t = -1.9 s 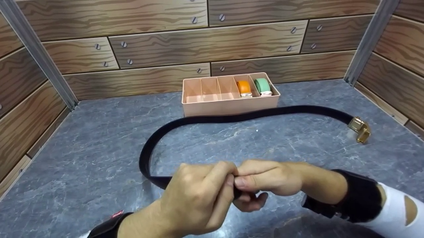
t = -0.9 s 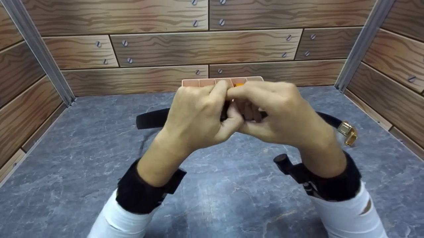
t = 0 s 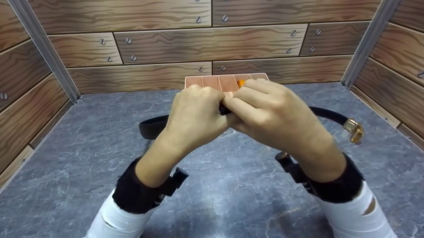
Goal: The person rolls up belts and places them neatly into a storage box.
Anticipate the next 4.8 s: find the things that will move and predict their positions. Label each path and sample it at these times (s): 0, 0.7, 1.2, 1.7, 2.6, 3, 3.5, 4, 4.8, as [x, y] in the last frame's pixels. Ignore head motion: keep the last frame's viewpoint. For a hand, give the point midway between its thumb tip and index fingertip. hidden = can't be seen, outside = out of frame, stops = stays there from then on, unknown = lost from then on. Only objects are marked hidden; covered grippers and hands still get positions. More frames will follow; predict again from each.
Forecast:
black belt with gold buckle: [224, 109] [236, 120] [227, 108] [227, 117] [227, 130] [229, 126] [230, 130] [233, 127] [232, 126]
left hand: [231, 117] [243, 114] [245, 114] [245, 123] [246, 132] [254, 129] [256, 137] [263, 134] [253, 128]
right hand: [236, 108] [245, 122] [236, 121] [232, 129] [232, 133] [227, 135] [232, 136] [231, 135] [231, 132]

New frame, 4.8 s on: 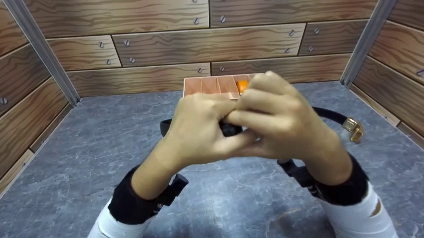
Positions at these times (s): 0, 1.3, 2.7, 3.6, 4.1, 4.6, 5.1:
black belt with gold buckle: [230, 129] [228, 131] [232, 134] [233, 139] [230, 136] [235, 139] [237, 140]
left hand: [251, 131] [250, 136] [258, 143] [260, 148] [259, 146] [254, 147] [259, 147]
right hand: [228, 135] [231, 139] [233, 144] [231, 151] [235, 144] [234, 150] [238, 150]

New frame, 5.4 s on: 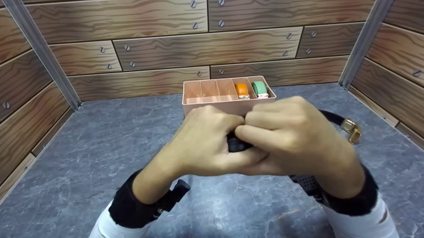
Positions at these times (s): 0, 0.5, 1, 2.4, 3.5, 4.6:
black belt with gold buckle: [237, 143] [236, 138] [231, 140] [233, 136] [229, 135] [236, 136]
left hand: [254, 151] [259, 149] [257, 151] [264, 141] [259, 142] [264, 143]
right hand: [246, 153] [242, 152] [233, 149] [233, 143] [229, 152] [230, 157]

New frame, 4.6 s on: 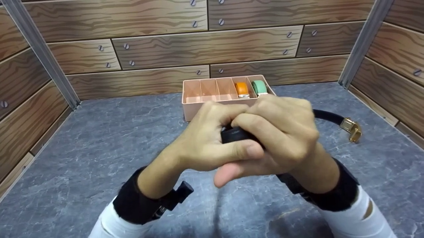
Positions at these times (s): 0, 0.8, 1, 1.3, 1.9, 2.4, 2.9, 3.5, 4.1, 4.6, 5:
black belt with gold buckle: [237, 136] [242, 128] [237, 124] [258, 114] [251, 122] [254, 117] [267, 125] [267, 127] [261, 125] [259, 125] [259, 128]
left hand: [265, 143] [266, 135] [264, 126] [267, 123] [262, 125] [261, 124] [270, 130] [274, 132] [263, 135] [265, 133] [269, 131]
right hand: [230, 157] [242, 143] [251, 134] [276, 105] [266, 114] [268, 110] [290, 111] [287, 118] [261, 128] [281, 117] [276, 119]

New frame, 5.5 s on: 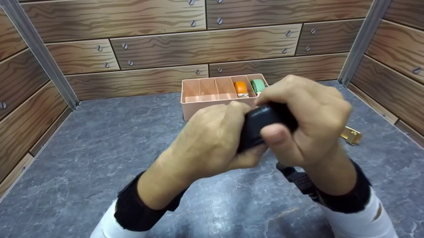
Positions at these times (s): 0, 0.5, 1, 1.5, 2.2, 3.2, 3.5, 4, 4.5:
black belt with gold buckle: [260, 124] [261, 127] [246, 128] [259, 115] [255, 118] [255, 123] [254, 120] [253, 121] [250, 120]
left hand: [263, 132] [266, 134] [261, 127] [255, 129] [255, 129] [262, 129] [258, 131] [258, 127] [262, 125]
right hand: [270, 120] [284, 114] [261, 111] [250, 115] [251, 114] [274, 110] [255, 120] [273, 110] [268, 112]

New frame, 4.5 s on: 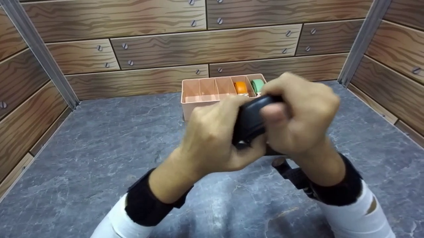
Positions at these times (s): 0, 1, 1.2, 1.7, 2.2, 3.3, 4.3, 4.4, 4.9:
black belt with gold buckle: [250, 120] [241, 106] [247, 107] [237, 111] [250, 112] [248, 112] [246, 129] [248, 125] [242, 131]
left hand: [262, 124] [247, 119] [249, 120] [248, 117] [257, 116] [253, 122] [258, 131] [261, 129] [255, 133]
right hand: [269, 111] [248, 106] [247, 109] [250, 101] [265, 94] [264, 95] [263, 113] [270, 108] [258, 115]

